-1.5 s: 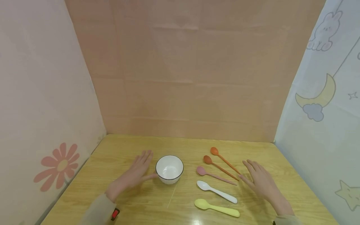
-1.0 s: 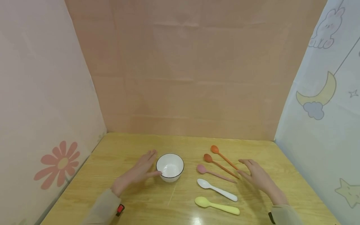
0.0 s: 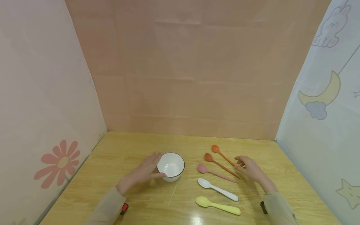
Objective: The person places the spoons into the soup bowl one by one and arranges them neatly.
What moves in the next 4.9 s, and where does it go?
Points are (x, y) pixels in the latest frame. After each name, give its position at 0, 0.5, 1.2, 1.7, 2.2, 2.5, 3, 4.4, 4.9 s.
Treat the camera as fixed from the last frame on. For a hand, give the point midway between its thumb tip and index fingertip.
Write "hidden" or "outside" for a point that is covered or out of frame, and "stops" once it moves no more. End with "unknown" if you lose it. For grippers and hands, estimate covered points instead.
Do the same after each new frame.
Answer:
bright orange long-handled spoon: (226, 158) (226, 158) (226, 158) (226, 158) (226, 158) (226, 158) (226, 158) (215, 152) (210, 152)
right hand: (239, 166) (238, 166) (237, 167) (237, 166) (238, 167) (238, 167) (238, 165) (230, 160) (224, 160)

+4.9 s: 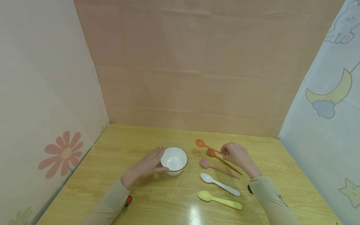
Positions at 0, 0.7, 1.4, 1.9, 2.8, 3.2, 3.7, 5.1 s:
bright orange long-handled spoon: (213, 149) (206, 151) (200, 151) (194, 152) (188, 158) (187, 160) (185, 161) (184, 162)
right hand: (228, 157) (220, 156) (215, 157) (211, 156) (205, 162) (202, 163) (200, 164) (198, 164)

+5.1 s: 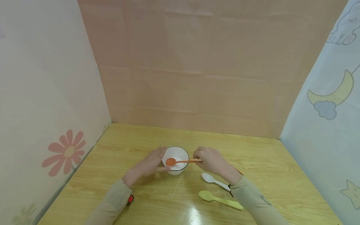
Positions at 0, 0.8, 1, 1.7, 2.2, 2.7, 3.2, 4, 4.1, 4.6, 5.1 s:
right hand: (199, 164) (214, 161) (218, 161) (229, 163) (234, 164) (236, 168) stops

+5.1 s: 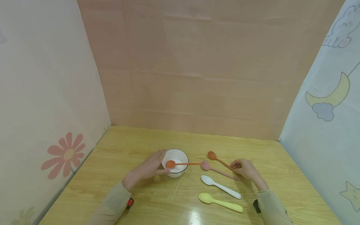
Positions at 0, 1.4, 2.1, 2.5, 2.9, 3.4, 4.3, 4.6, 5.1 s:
dark red-orange long-handled spoon: (224, 164) (221, 157) (215, 153) (211, 151) (207, 152) (202, 151) (193, 154) (191, 155) (188, 157)
right hand: (236, 172) (234, 164) (229, 159) (225, 157) (221, 156) (217, 154) (208, 155) (206, 156) (202, 157)

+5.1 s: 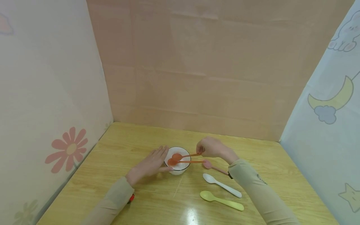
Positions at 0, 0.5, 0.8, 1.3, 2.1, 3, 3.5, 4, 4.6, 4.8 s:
dark red-orange long-handled spoon: (191, 155) (188, 157) (187, 158) (186, 158) (188, 162) stops
right hand: (205, 156) (202, 157) (200, 157) (198, 159) (200, 157) (211, 157) (216, 159) (220, 162) (226, 166) (228, 167)

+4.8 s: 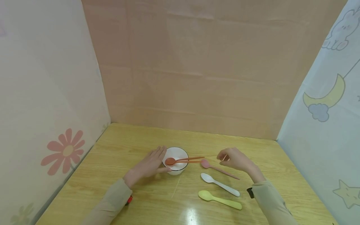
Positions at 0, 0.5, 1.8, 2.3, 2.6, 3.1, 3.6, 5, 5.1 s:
right hand: (222, 164) (226, 168) (231, 175) (232, 177) (231, 177) (230, 177) (231, 177) (233, 175) (233, 175)

